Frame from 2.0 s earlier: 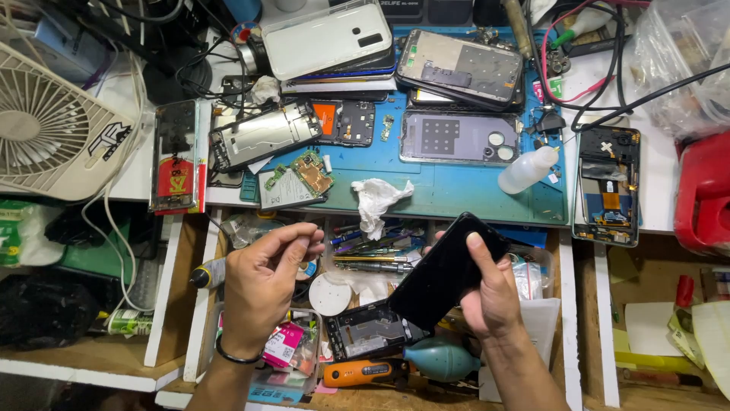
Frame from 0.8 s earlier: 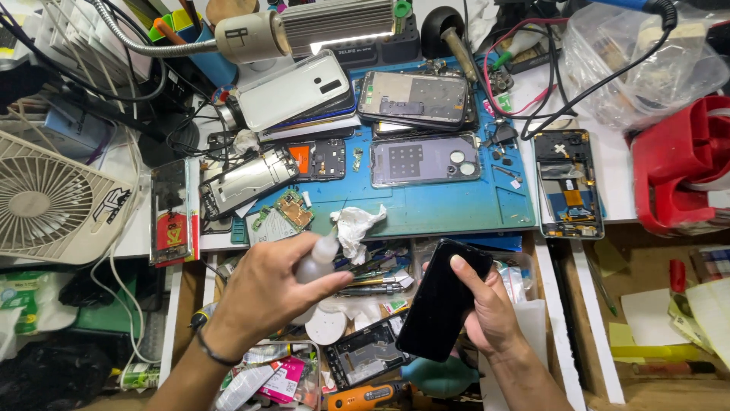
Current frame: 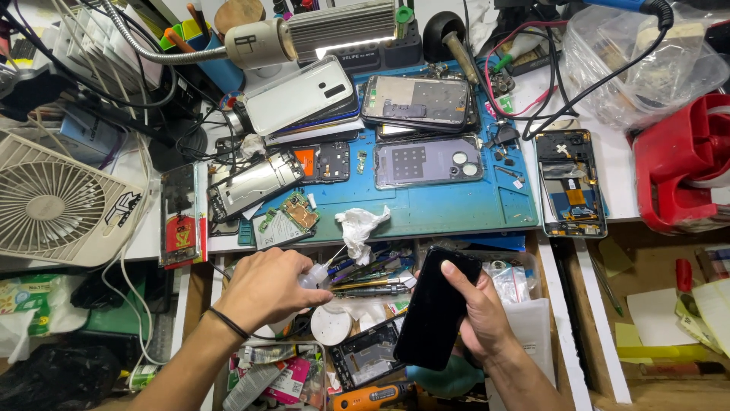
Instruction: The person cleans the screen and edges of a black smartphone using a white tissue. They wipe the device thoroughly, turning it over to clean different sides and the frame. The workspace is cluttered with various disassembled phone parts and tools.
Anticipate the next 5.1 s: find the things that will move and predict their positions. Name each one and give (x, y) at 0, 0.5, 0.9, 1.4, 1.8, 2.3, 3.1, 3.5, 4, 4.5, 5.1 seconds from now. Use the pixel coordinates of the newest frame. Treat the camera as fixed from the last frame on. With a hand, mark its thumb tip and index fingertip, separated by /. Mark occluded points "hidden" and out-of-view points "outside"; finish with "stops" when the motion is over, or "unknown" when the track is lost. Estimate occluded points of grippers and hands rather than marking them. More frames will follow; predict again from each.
crumpled white tissue: (359, 229) (359, 229) (359, 229) (363, 227) (366, 224) (372, 220) (373, 222) (357, 226) stops
translucent needle-tip squeeze bottle: (313, 277) (312, 279) (309, 280) (403, 201) (446, 187) (446, 187) (446, 187) (446, 187) (347, 231) (340, 238) (338, 240)
left hand: (330, 298)/(306, 290) (329, 301)/(306, 294) (327, 299)/(304, 293) (431, 219)/(424, 189) (429, 205)/(432, 167) (361, 228)/(353, 237) (364, 216)/(359, 189) (454, 211)/(444, 166) (360, 249)/(346, 247) (354, 252)/(335, 243) (349, 253)/(337, 242)
right hand: (442, 266)/(431, 264) (442, 266)/(432, 263) (443, 266)/(431, 264) (437, 269)/(427, 264) (440, 268)/(450, 266) (442, 267)/(429, 266) (443, 265)/(429, 267) (441, 267)/(440, 264) (436, 268)/(424, 270) stops

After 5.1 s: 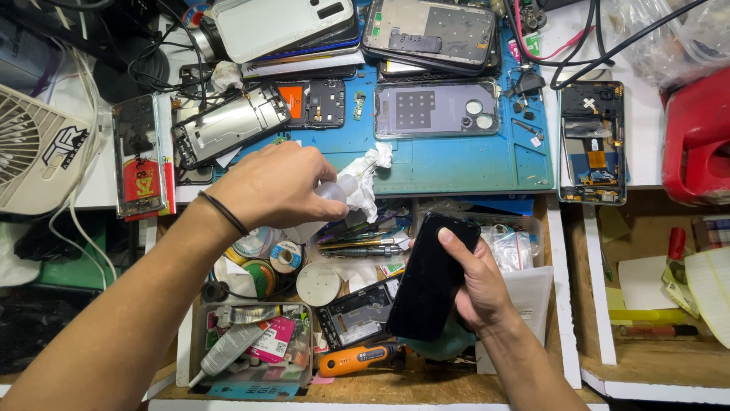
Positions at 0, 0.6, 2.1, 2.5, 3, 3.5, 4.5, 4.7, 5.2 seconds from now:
black smartphone: (432, 276) (433, 277) (431, 280) (436, 278) (430, 279) (431, 264) (422, 256) (421, 256) (397, 243)
crumpled white tissue: (364, 180) (364, 180) (364, 180) (364, 180) (401, 176) (270, 227) (330, 251) (366, 252) (336, 274)
translucent needle-tip squeeze bottle: (332, 194) (330, 193) (458, 134) (488, 137) stops
left hand: (345, 210)/(329, 197) (342, 208)/(326, 196) (471, 159)/(464, 111) (454, 156)/(461, 106) (371, 140)/(372, 141) (299, 182)/(301, 179) (344, 222)/(356, 227) (410, 264)/(393, 262) (388, 251)/(388, 255)
right hand: (440, 233)/(432, 230) (440, 233)/(431, 231) (436, 231)/(431, 231) (442, 233)/(436, 230) (436, 234)/(423, 232) (432, 226)/(426, 228) (425, 216)/(416, 217) (424, 215)/(408, 220) (435, 243)/(458, 165)

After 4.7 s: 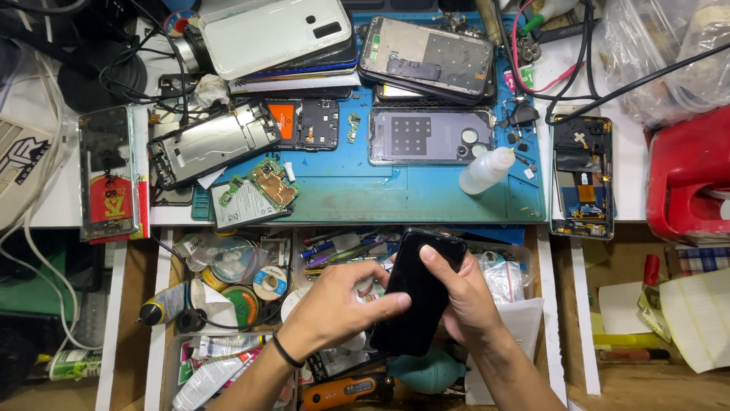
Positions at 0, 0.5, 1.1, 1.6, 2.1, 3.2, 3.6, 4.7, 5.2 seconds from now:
black smartphone: (417, 292) (392, 279) (400, 267) (396, 261) stops
crumpled white tissue: (365, 299) (338, 325) (304, 293) (314, 283) (314, 266) (373, 209) (372, 203) (366, 209) (381, 206)
left hand: (406, 300)/(386, 295) (383, 289)/(383, 292) (291, 258)/(307, 215) (327, 243)/(324, 230) (327, 236)/(334, 229) (400, 196)/(387, 201) (384, 213)/(378, 197) (361, 212)/(367, 205) (370, 207)/(386, 201)
right hand: (421, 250)/(404, 253) (431, 279)/(454, 195) (393, 294)/(389, 226) (391, 289)/(386, 226) (391, 289)/(385, 227) stops

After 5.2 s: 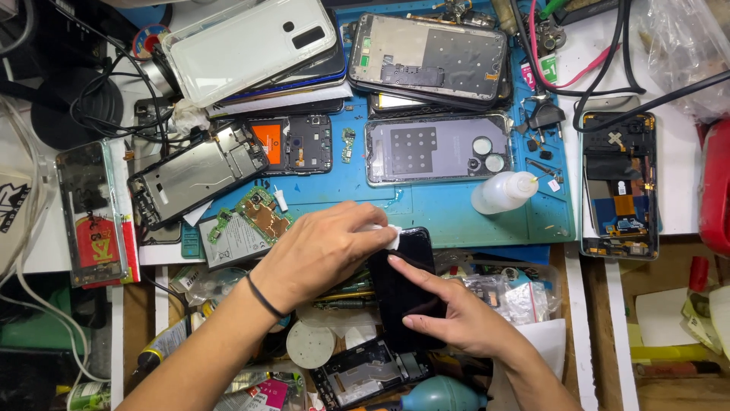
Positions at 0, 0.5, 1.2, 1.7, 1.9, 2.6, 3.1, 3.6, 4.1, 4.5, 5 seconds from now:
black smartphone: (407, 290) (408, 290) (406, 290) (407, 289) (406, 289) (409, 290) (412, 292) (413, 311) (416, 292) (424, 296) (428, 300)
crumpled white tissue: (387, 236) (385, 237) (399, 234) (399, 234) (387, 236) (327, 231) (363, 232) (337, 214) (331, 227) (333, 241) (347, 243)
left hand: (374, 238)/(391, 233) (369, 243)/(389, 232) (390, 239)/(406, 231) (389, 242)/(407, 230) (377, 241)/(391, 232) (323, 236)/(339, 224) (357, 232)/(371, 231) (329, 222)/(339, 210) (369, 275)/(384, 250) (389, 291)/(396, 265) (411, 292)/(423, 279)
right hand: (406, 320)/(392, 259) (407, 320)/(393, 260) (404, 321)/(395, 258) (405, 321)/(397, 256) (406, 321)/(396, 253) (409, 322)/(403, 259) (410, 325)/(404, 263) (417, 340)/(408, 284) (416, 327)/(416, 303) (421, 305)/(411, 304) (418, 310)/(411, 305)

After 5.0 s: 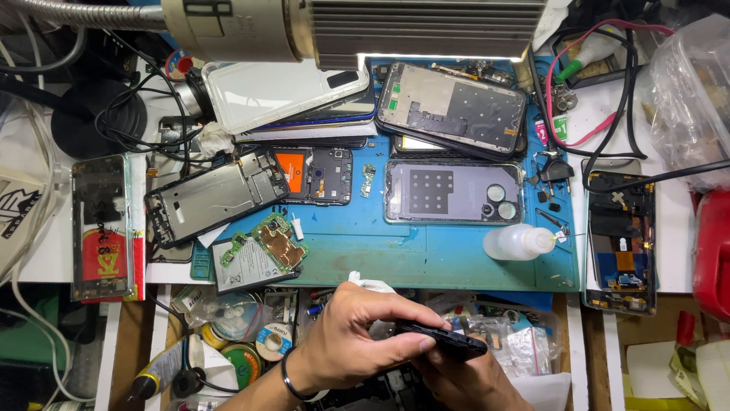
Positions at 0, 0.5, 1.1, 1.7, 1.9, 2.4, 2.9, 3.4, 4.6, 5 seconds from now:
black smartphone: (437, 341) (438, 339) (440, 349) (444, 342) (443, 342) (433, 346) (431, 344) (431, 347) (494, 359) (523, 350)
crumpled white tissue: (370, 284) (367, 281) (368, 284) (368, 285) (370, 289) hidden hidden hidden (366, 337) (366, 337)
left hand: (431, 339)/(442, 326) (432, 343)/(444, 318) (434, 343)/(445, 328) (424, 336)/(448, 320) (421, 332)/(446, 320) (417, 327)/(440, 315) (430, 347)/(442, 326) (438, 348)/(441, 331) outside/(438, 350) outside/(482, 329)
right hand: (420, 348)/(413, 341) (417, 358)/(430, 343) (414, 366)/(423, 353) (416, 373)/(432, 350) (415, 372)/(431, 351) (414, 373)/(429, 349) (411, 370)/(409, 339) (414, 369)/(407, 350) (496, 383)/(554, 301) (532, 361)/(577, 304)

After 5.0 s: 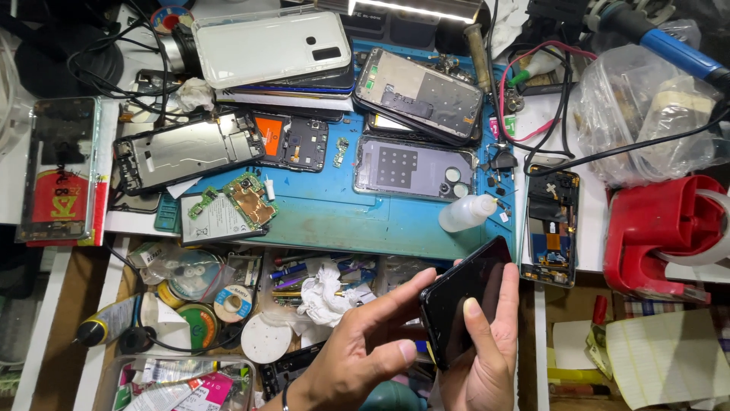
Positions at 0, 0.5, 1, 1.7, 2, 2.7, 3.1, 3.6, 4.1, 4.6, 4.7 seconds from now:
black smartphone: (465, 301) (476, 296) (483, 294) (484, 294) (483, 292) (485, 290) (480, 287) (482, 294) (478, 291) (445, 293) (411, 300)
left hand: (412, 348)/(432, 273) (426, 328)/(445, 257) (421, 322)/(444, 255) (427, 314)/(444, 253) (433, 306)/(445, 254) (423, 299)/(441, 260) (422, 303)/(440, 264) (435, 304)/(430, 276) (429, 294)/(434, 274) (392, 307)/(393, 273) (364, 301)/(369, 244)
right hand: (472, 304)/(512, 266) (478, 295)/(525, 270) (481, 297)/(536, 274) (482, 295)/(538, 275) (483, 295)/(537, 273) (478, 297)/(547, 277) (476, 297)/(540, 274) (459, 310)/(547, 293) (456, 310)/(546, 292) (434, 306)/(501, 271) (394, 327)/(445, 281)

